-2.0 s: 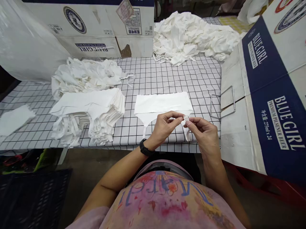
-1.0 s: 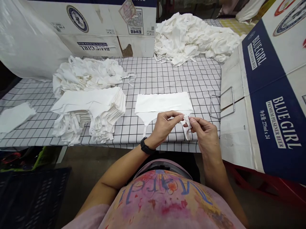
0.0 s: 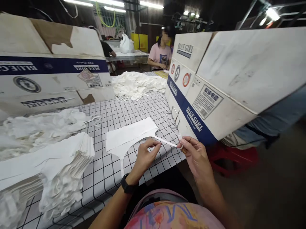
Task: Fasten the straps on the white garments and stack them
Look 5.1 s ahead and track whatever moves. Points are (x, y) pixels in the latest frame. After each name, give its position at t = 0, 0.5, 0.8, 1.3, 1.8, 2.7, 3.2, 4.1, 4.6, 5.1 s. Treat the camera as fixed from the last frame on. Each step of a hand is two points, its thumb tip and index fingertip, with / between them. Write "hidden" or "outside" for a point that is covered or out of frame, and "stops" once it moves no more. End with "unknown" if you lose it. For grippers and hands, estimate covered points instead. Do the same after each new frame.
white garment with straps: (131, 134) (149, 156) (173, 170) (211, 171) (243, 141) (224, 103) (216, 107) (212, 100) (212, 102) (212, 104)
left hand: (162, 143)/(163, 147) (188, 166)/(183, 170) (231, 181)/(220, 192) (238, 148)/(246, 141) (241, 145)/(245, 137) (226, 147)/(233, 142) (200, 180)/(199, 181) (183, 171)/(181, 175) stops
right hand: (181, 139)/(180, 139) (243, 161)/(240, 162) (257, 152)/(254, 153) (254, 145)/(249, 149) (249, 137)/(242, 138) (230, 108)/(227, 110) (217, 103)/(216, 106) (208, 102)/(207, 103) unknown

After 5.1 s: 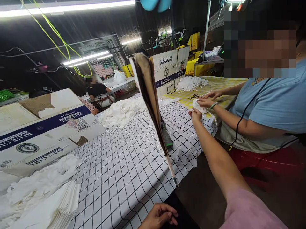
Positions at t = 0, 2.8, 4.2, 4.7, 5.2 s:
white garment with straps: (200, 107) hidden (204, 136) (228, 168) (229, 183)
left hand: (173, 211)/(178, 215) outside (136, 227)/outside (189, 206)/(195, 199) unknown

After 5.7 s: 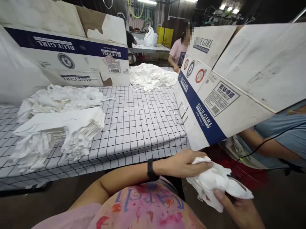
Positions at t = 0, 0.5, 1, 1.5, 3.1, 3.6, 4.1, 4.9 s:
white garment with straps: (215, 181) (138, 131) (138, 125) (140, 107) (135, 125) (136, 126) (141, 127) (135, 120)
left hand: (213, 165)/(209, 168) (119, 120)/(123, 125) (135, 121)/(136, 120) (137, 103)/(135, 95) (118, 133)/(120, 132) (122, 137)/(121, 135) (140, 128)/(139, 127) (124, 120)/(124, 122)
right hand: (209, 180)/(208, 175) (147, 121)/(147, 117) (137, 109)/(137, 107) (135, 89)/(135, 87) unknown

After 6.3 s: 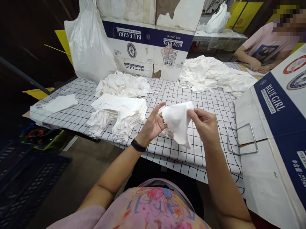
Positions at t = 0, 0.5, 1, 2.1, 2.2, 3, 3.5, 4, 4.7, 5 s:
white garment with straps: (177, 121) (184, 98) (199, 90) (181, 112) (188, 109) (193, 102) (174, 129) (177, 128) (178, 129) (178, 126)
left hand: (162, 106)/(166, 103) (186, 95)/(171, 69) (176, 100)/(178, 96) (180, 103)/(179, 99) (185, 112)/(183, 105) (181, 108)/(179, 103) (166, 123)/(165, 119) (173, 131)/(175, 131) (173, 125)/(174, 126) (172, 106)/(171, 105)
right hand: (188, 110)/(186, 113) (206, 76)/(198, 82) (231, 56)/(217, 63) (200, 93)/(201, 92) (204, 87)/(204, 87) (210, 85)/(215, 75) (191, 130)/(190, 125) (191, 133)/(191, 133) (197, 127)/(196, 129) (202, 126)/(201, 125)

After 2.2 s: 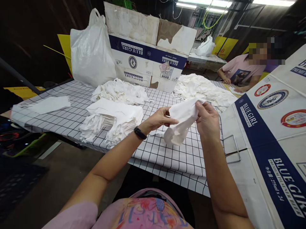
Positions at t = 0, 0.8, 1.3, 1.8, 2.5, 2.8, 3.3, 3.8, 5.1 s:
white garment with straps: (182, 120) (187, 113) (168, 138) (171, 137) (172, 138) (173, 134) (182, 123) (182, 126) (171, 139)
left hand: (179, 122)/(178, 116) (176, 118)/(175, 114) (161, 131)/(160, 128) (167, 139)/(169, 139) (168, 134)/(169, 135) (168, 116)/(167, 114) (161, 109)/(161, 109) (148, 110)/(151, 111) (175, 118)/(177, 120)
right hand: (196, 102)/(195, 101) (200, 101)/(204, 93) (183, 139)/(183, 134) (184, 142)/(184, 142) (189, 136)/(188, 138) (193, 135)/(192, 134) (213, 127)/(212, 122) (215, 128)/(214, 125) (182, 130)/(187, 118)

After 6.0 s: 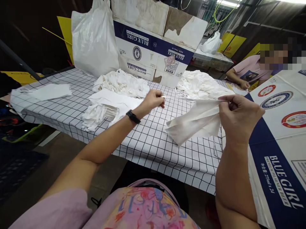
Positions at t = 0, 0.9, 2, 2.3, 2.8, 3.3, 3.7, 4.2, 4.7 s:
white garment with straps: (197, 121) (180, 128) (177, 111) (174, 131) (175, 132) (175, 133) (176, 135) (174, 135) (177, 135)
left hand: (162, 100)/(163, 100) (191, 105)/(195, 108) (158, 89)/(160, 89) (157, 126)/(155, 127) (172, 135)/(171, 134) (173, 133)/(174, 130) (173, 134)/(173, 131) (168, 121)/(169, 119) (166, 125)/(162, 123)
right hand: (226, 104)/(218, 100) (194, 112)/(193, 109) (203, 119)/(204, 118) (195, 134)/(195, 137) (180, 137)/(181, 139) (178, 144)/(178, 145) (202, 167)/(194, 161) (193, 135)/(191, 131) (202, 135)/(202, 136)

